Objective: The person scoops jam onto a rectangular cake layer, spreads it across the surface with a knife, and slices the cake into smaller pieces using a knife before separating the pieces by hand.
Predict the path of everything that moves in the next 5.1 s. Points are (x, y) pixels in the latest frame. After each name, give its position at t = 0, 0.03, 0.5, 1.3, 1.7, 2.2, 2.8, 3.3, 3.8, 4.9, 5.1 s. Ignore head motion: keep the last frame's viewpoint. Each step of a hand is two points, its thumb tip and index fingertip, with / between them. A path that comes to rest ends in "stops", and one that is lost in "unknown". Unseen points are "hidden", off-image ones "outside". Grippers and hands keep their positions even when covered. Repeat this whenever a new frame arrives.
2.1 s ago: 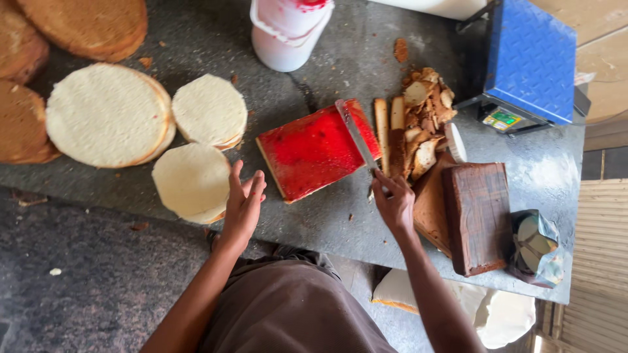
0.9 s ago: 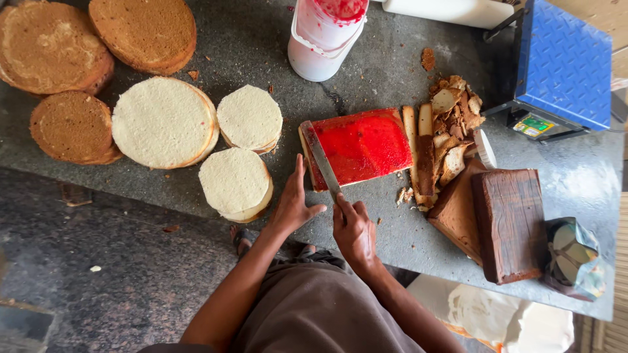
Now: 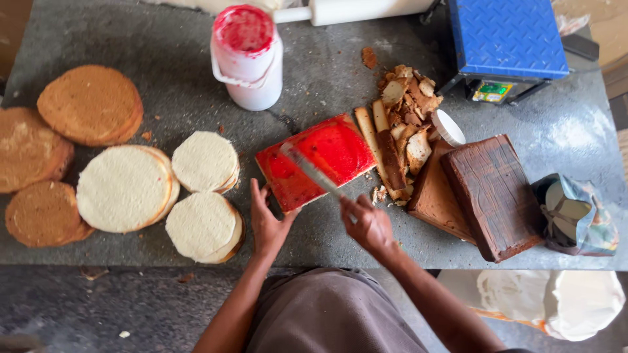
rectangular cake with red jam: (316, 162) (316, 162) (314, 143) (323, 159) (320, 162) (317, 167) (318, 173) (323, 186) stops
long knife with green handle: (329, 184) (338, 179) (377, 139) (375, 210) (371, 232) (371, 211) (390, 233) (387, 231) (382, 197) (299, 210) (301, 102)
left hand: (304, 210)/(252, 180) (302, 208)/(251, 178) (276, 189)/(225, 172) (273, 114)/(259, 104) (277, 117)/(264, 107) (267, 148)/(256, 145) (273, 154)/(251, 147) (273, 177)/(254, 171) (272, 181)/(254, 174) (193, 220)/(192, 197) (209, 240)/(202, 218)
right hand: (345, 208)/(342, 200) (352, 202)/(350, 193) (373, 161)/(375, 155) (382, 239)/(382, 219) (376, 264)/(377, 242) (378, 247)/(380, 227) (387, 266)/(396, 248) (390, 262)/(395, 245) (383, 229)/(391, 210) (304, 240)/(310, 215) (302, 122)/(303, 95)

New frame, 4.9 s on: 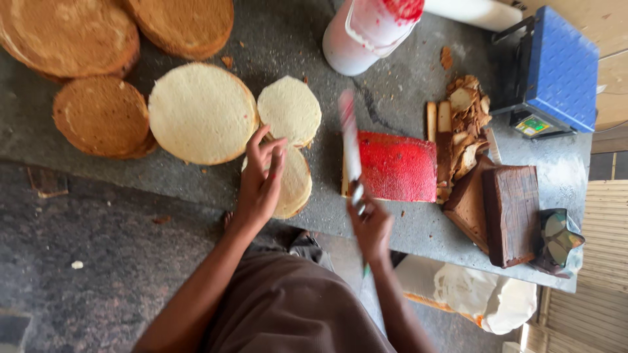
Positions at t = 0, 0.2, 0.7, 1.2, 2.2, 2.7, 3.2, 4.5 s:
rectangular cake with red jam: (392, 168) (392, 168) (392, 168) (392, 168) (381, 129) (394, 115) (394, 115) (388, 134)
long knife with green handle: (353, 172) (402, 61) (433, 130) (413, 177) (443, 129) (428, 170) (407, 204) (421, 197)
left hand: (277, 153)/(265, 127) (284, 179)/(266, 152) (345, 196)/(303, 171) (318, 111)/(298, 112) (337, 114)/(321, 116) (360, 56)/(345, 55) (321, 130)/(323, 131) (365, 191)/(354, 138)
right hand: (350, 202)/(362, 180) (395, 84)/(408, 55) (430, 162)/(440, 147) (414, 205)/(428, 187) (438, 155)/(447, 144) (438, 191)/(444, 169) (426, 219)/(416, 204) (410, 217)/(419, 202)

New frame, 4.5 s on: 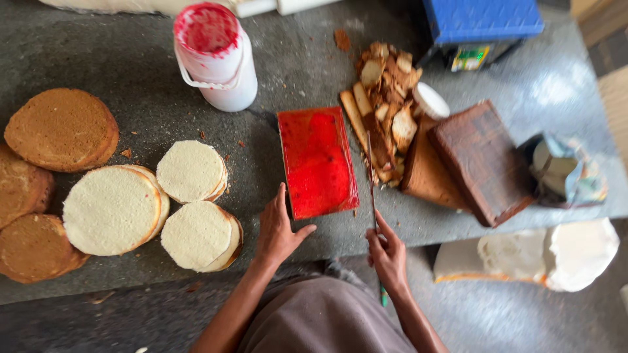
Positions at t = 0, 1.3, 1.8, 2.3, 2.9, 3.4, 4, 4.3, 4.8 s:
rectangular cake with red jam: (317, 162) (332, 170) (327, 166) (326, 166) (304, 142) (314, 164) (326, 150) stops
long knife with green handle: (374, 208) (302, 10) (321, 92) (385, 131) (338, 87) (409, 187) (395, 129) (346, 144) (334, 148)
left hand: (314, 226)/(278, 184) (319, 227)/(292, 185) (316, 222)/(284, 181) (318, 220)/(280, 177) (253, 168)/(246, 180) (276, 141)/(247, 164) (332, 213)/(288, 165) (329, 210)/(291, 170) (330, 205)/(295, 168)
right hand: (369, 233)/(375, 213) (337, 59)/(334, 31) (338, 100)/(345, 121) (387, 165)/(390, 157) (352, 115)/(355, 108) (404, 218)/(406, 208) (396, 191)/(402, 174) (361, 183)/(363, 174) (345, 185)/(349, 178)

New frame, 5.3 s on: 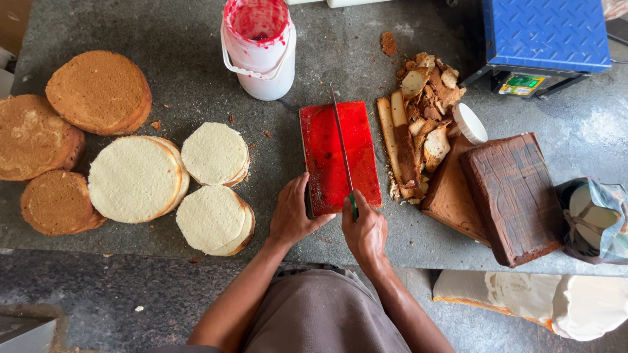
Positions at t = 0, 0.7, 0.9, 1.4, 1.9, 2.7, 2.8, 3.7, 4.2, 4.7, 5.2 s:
long knife with green handle: (344, 155) (344, 157) (343, 156) (344, 156) (343, 156) (343, 157) (343, 155) (345, 170) (345, 173) (343, 174) (346, 196)
right hand: (347, 199)/(353, 193) (346, 203)/(352, 195) (345, 202)/(351, 193) (345, 202)/(350, 194) (345, 202)/(349, 195) (346, 202)/(347, 199) (346, 202)/(347, 199) (349, 208)/(353, 209) (350, 215)/(352, 209) (346, 215)/(351, 208) (348, 236)/(353, 225)

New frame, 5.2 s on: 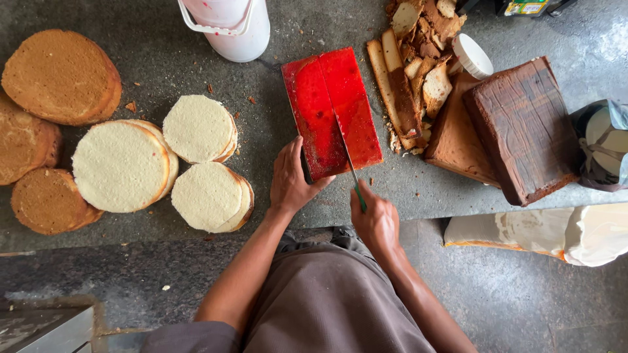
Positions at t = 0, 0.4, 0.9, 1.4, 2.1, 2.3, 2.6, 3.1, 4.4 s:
long knife with green handle: (346, 152) (352, 168) (349, 179) (344, 178) (370, 216) (405, 233) (443, 104) (430, 86) (457, 105)
left hand: (333, 178)/(299, 137) (335, 178)/(299, 138) (332, 179)/(296, 140) (330, 183)/(295, 143) (335, 174)/(299, 139) (335, 172)/(300, 135) (329, 164)/(286, 123) (287, 117)/(286, 133) (308, 163)/(262, 124)
right hand: (353, 192)/(357, 181) (356, 200)/(361, 190) (355, 215)/(362, 200) (346, 204)/(352, 191) (387, 272)/(393, 256) (418, 288)/(427, 278) (438, 156)/(455, 149) (334, 61)/(337, 80) (440, 136)/(448, 130)

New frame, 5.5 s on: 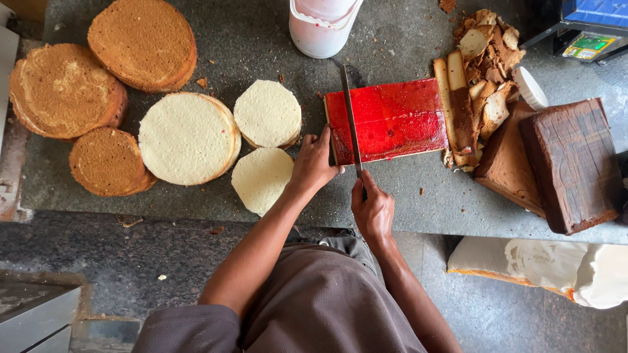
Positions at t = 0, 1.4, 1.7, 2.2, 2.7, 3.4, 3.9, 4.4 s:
long knife with green handle: (353, 132) (354, 130) (354, 136) (356, 170) (412, 233) (398, 119) (396, 116) (394, 116)
left hand: (343, 171)/(325, 122) (343, 167)/(330, 124) (343, 167)/(327, 125) (341, 166)/(331, 125) (356, 182)/(328, 127) (386, 159)/(364, 112) (386, 158)/(366, 110) (380, 160)/(350, 112)
right hand: (359, 181)/(362, 172) (360, 180)/(362, 171) (358, 186)/(360, 179) (360, 200)/(361, 193) (421, 279)/(425, 269) (402, 162)/(402, 154) stops

